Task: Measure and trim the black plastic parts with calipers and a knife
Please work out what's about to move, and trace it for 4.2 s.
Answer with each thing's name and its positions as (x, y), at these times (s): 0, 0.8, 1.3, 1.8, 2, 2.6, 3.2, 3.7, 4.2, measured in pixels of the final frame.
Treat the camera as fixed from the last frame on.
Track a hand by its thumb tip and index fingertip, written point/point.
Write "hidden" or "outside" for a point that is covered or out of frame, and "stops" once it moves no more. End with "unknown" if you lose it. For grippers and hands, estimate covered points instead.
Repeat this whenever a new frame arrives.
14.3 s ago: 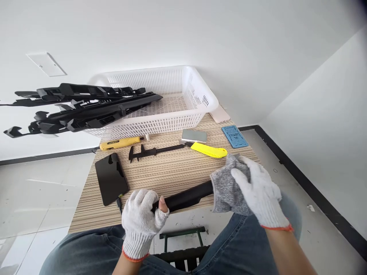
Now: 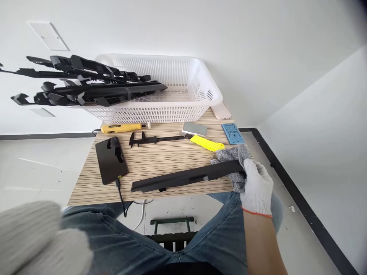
long curved black plastic part: (192, 176) (198, 174) (199, 175) (218, 167) (222, 165) (174, 178) (176, 179) (233, 163) (217, 159)
gray cloth: (234, 162) (238, 162) (226, 163) (189, 164) (193, 164) (204, 166) (207, 166) (203, 170) (194, 175)
right hand: (244, 159)/(246, 162) (249, 159)/(245, 163) (223, 170)/(221, 163) (171, 191)/(166, 179) (175, 193)/(169, 180) (192, 189)/(190, 180) (193, 194)/(197, 178) (179, 194)/(181, 182) (156, 211)/(165, 185)

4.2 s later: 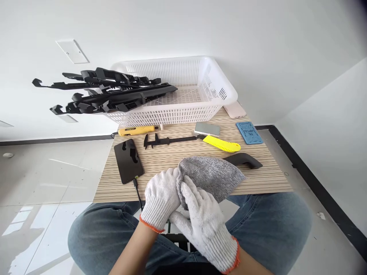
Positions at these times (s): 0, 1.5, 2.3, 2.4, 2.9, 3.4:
long curved black plastic part: (234, 160) (193, 181) (213, 177) (202, 182) (243, 162) (214, 175)
gray cloth: (209, 176) (237, 168) (258, 168) (241, 168) (215, 167) (254, 162)
left hand: (180, 179)/(178, 180) (179, 187)/(178, 185) (180, 187)/(178, 184) (180, 187)/(178, 184) (178, 179)/(177, 184) (178, 187)/(176, 186)
right hand: (174, 211)/(181, 185) (202, 183)/(206, 169) (231, 171)/(230, 167) (212, 173)/(212, 171) (184, 181)/(181, 177) (234, 163)/(232, 164)

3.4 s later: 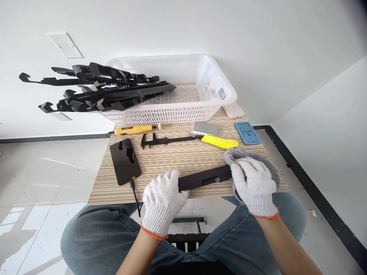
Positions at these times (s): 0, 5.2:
long curved black plastic part: (212, 176) (257, 211)
left hand: (177, 188)/(175, 187) (183, 240)/(189, 227)

